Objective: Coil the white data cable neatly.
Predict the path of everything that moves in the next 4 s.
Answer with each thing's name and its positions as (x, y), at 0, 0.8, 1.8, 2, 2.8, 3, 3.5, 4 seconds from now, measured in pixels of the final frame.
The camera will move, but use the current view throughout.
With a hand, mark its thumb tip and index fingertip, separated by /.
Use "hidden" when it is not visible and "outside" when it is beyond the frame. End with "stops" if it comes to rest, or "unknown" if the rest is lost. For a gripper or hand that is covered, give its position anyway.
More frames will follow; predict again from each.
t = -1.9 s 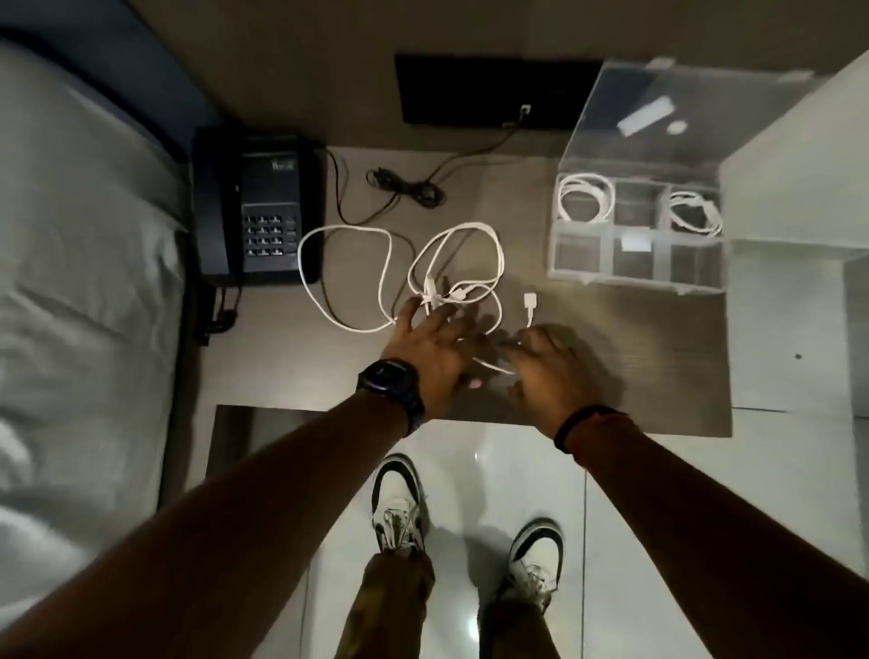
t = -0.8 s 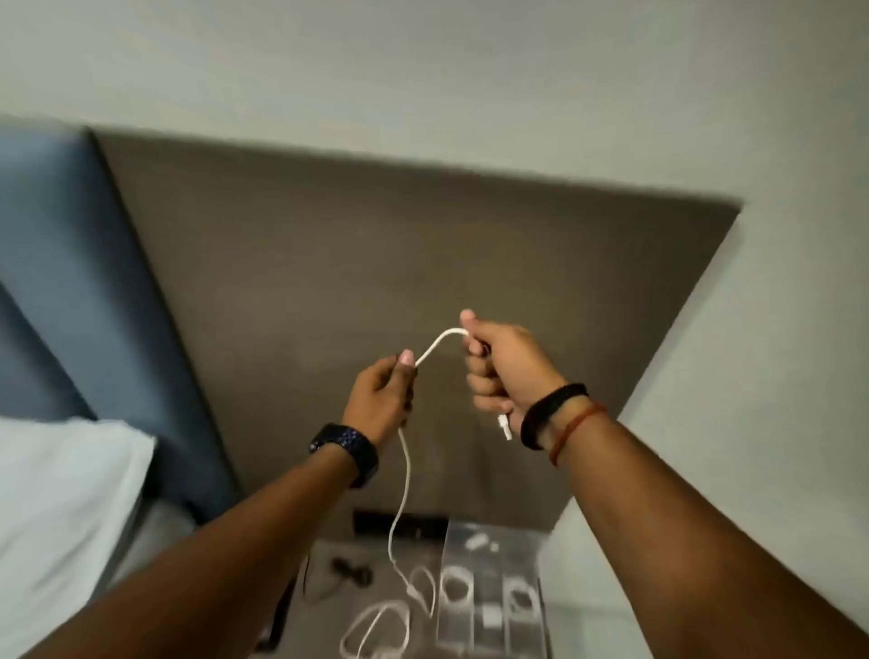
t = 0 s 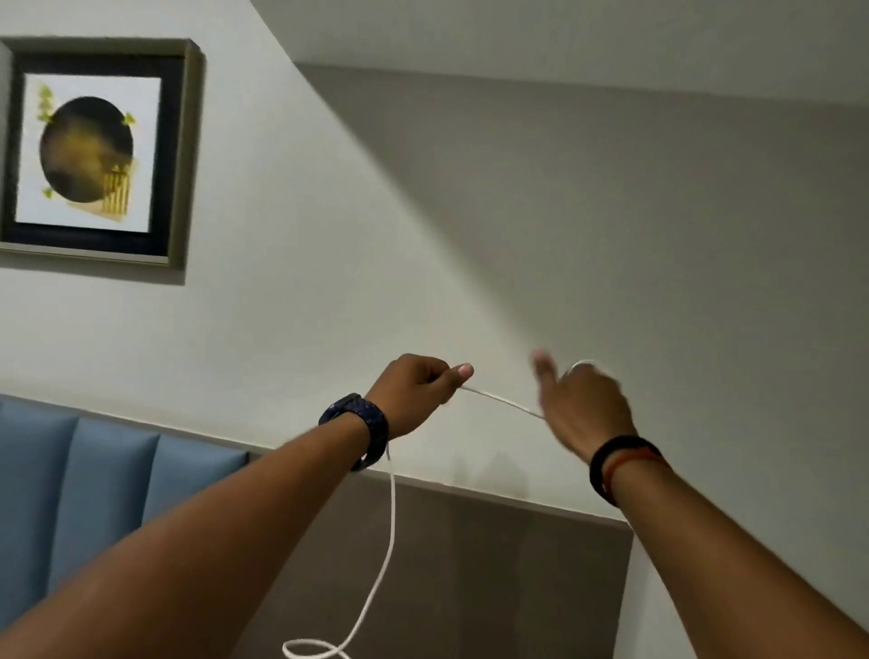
white data cable: (392, 476) (536, 421) (510, 385) (668, 362) (571, 357) (670, 343) (504, 412) (519, 358)
left hand: (470, 361)/(436, 398) (489, 402)/(462, 448) (468, 381)/(446, 421) (462, 383)/(437, 421) (495, 398)/(484, 438) (499, 404)/(486, 442) (461, 354)/(456, 384) (497, 404)/(513, 415)
right hand: (539, 352)/(559, 395) (652, 332)/(645, 322) (578, 303)/(579, 293) (622, 332)/(613, 337) (623, 275)/(592, 282) (626, 320)/(628, 323) (487, 349)/(498, 442) (548, 317)/(574, 386)

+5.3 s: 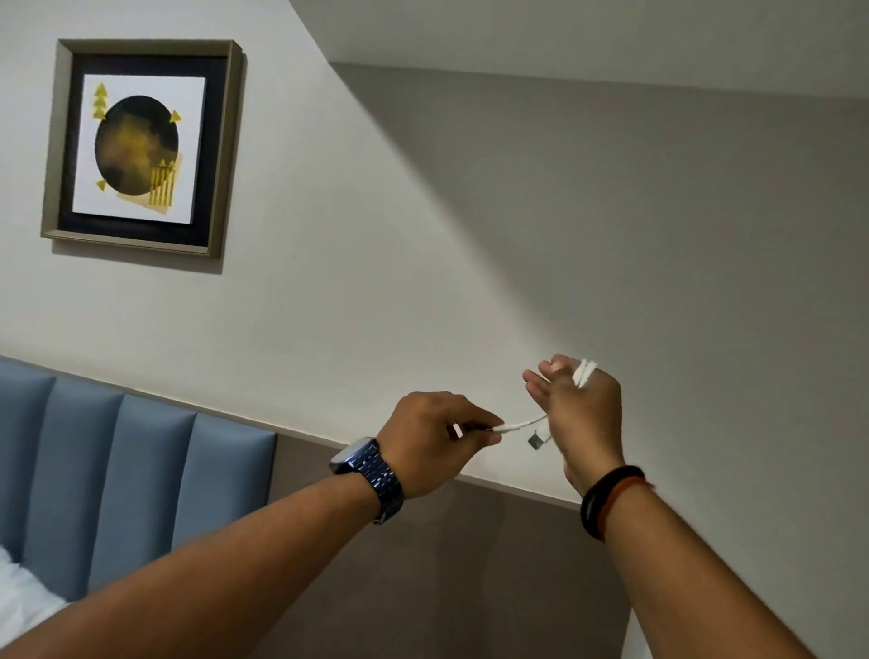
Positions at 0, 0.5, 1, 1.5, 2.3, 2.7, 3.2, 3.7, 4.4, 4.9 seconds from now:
white data cable: (581, 375) (505, 420) (527, 413) (505, 419) (505, 424) (497, 435) (495, 438) (496, 421) (506, 416) (493, 439)
left hand: (497, 431)/(502, 421) (488, 400)/(484, 395) (499, 412)/(507, 416) (484, 397)/(488, 405) (486, 407)/(492, 414) (480, 414)/(484, 420) (479, 415)/(481, 421) (478, 405)/(483, 415) (483, 403)/(492, 417) (477, 422)/(482, 432)
right hand: (558, 364)/(545, 362) (506, 362)/(496, 445) (548, 351)/(547, 436) (528, 398)/(505, 418) (523, 406)/(519, 404) (513, 420)/(495, 438) (501, 439)/(495, 444) (513, 425)/(518, 413) (548, 415)/(550, 412) (530, 445)/(530, 443)

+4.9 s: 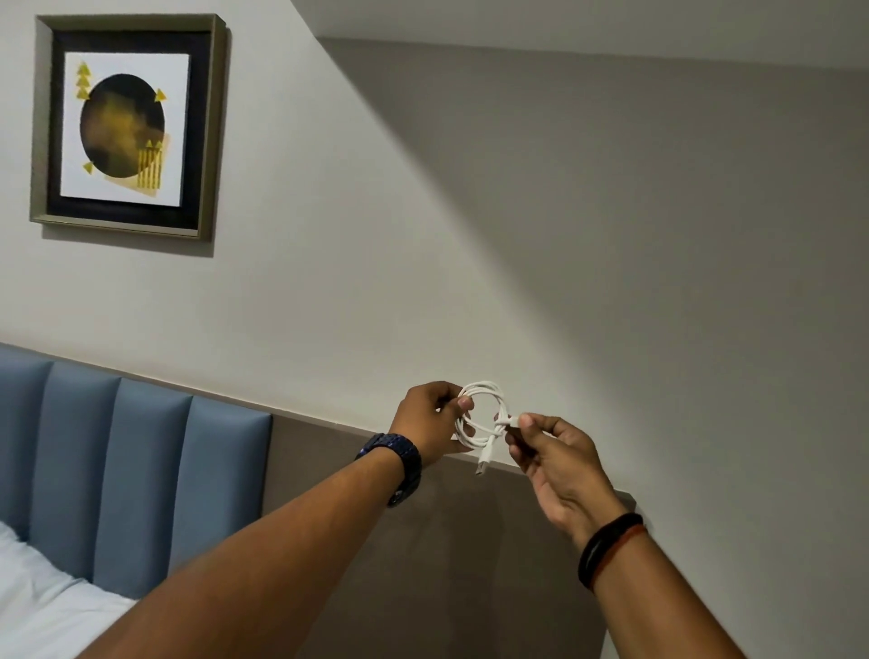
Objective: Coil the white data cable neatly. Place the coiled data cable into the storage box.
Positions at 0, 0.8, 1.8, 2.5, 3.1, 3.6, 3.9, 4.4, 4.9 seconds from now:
white data cable: (481, 414) outside outside outside outside stops
left hand: (465, 398)/(470, 408) outside outside outside outside outside outside outside outside
right hand: (517, 420)/(516, 417) outside outside outside outside outside outside outside outside

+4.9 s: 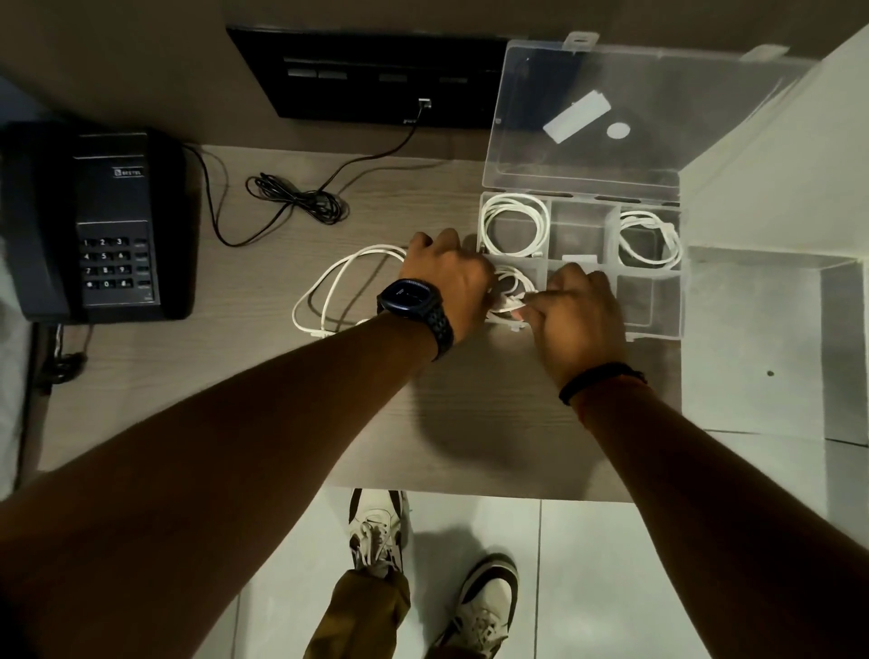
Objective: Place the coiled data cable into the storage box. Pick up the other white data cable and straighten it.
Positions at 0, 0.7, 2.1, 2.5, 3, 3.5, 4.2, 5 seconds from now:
left hand: (498, 290)/(483, 284) (501, 296)/(479, 275) (384, 267)/(333, 217) (380, 236)/(378, 260) unknown
right hand: (527, 305)/(533, 305) (521, 301)/(538, 283) (527, 260)/(567, 201) (426, 265)/(437, 205) unknown

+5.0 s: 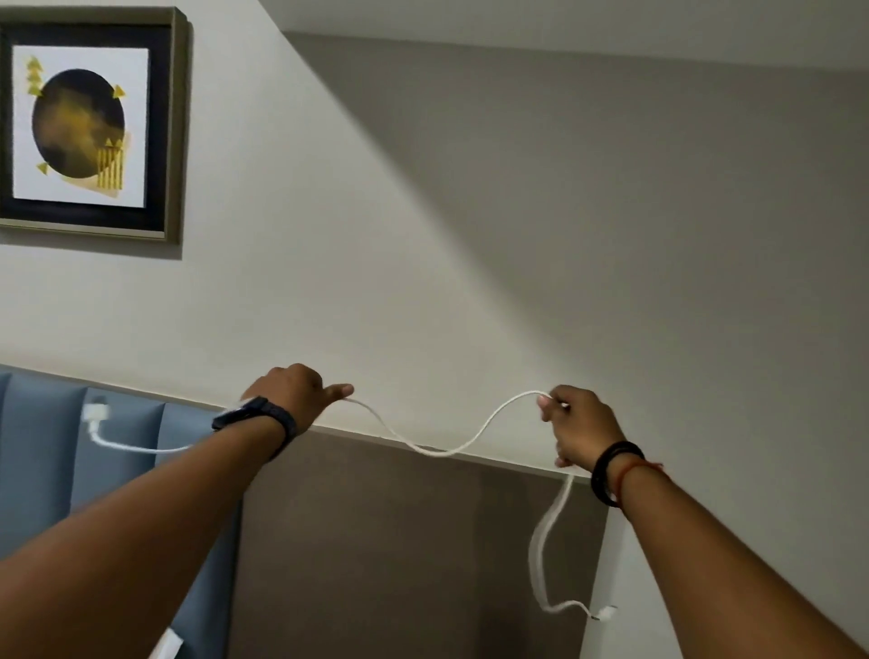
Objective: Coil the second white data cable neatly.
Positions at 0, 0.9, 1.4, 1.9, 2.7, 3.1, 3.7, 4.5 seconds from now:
white data cable: (448, 450) (375, 524) (359, 455) (475, 374) (519, 366) (423, 361) (630, 336) (642, 327)
left hand: (354, 380)/(313, 410) (457, 340)/(473, 367) (425, 300)/(429, 340) (477, 338)/(422, 373) (451, 332)/(408, 384) (419, 299)/(381, 343) (448, 344)/(401, 383) (464, 368)/(418, 423)
right hand: (542, 396)/(544, 420) (487, 368)/(503, 407) (464, 319)/(486, 367) (529, 315)/(552, 335) (582, 279)/(597, 275) (430, 348)/(465, 416) (567, 312)/(579, 328) (586, 300)/(590, 286)

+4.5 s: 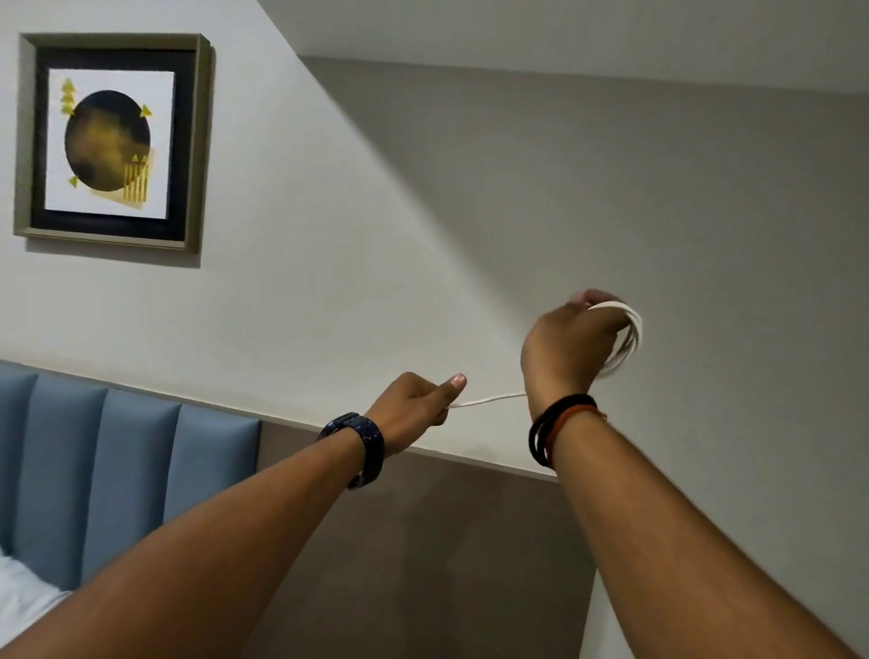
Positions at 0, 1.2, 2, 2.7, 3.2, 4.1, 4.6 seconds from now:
white data cable: (625, 334) (477, 345) (497, 350) (501, 373) (496, 385) (487, 397) (498, 409)
left hand: (464, 371)/(421, 422) (472, 357)/(489, 347) (488, 362)/(495, 367) (478, 349)/(487, 368) (474, 360)/(474, 352) (466, 367)/(453, 363) (487, 390)/(481, 357)
right hand: (577, 309)/(581, 296) (496, 312)/(527, 355) (516, 331)/(543, 373) (520, 333)/(510, 379) (504, 358)/(510, 388) (493, 378)/(500, 394) (508, 384)/(512, 399)

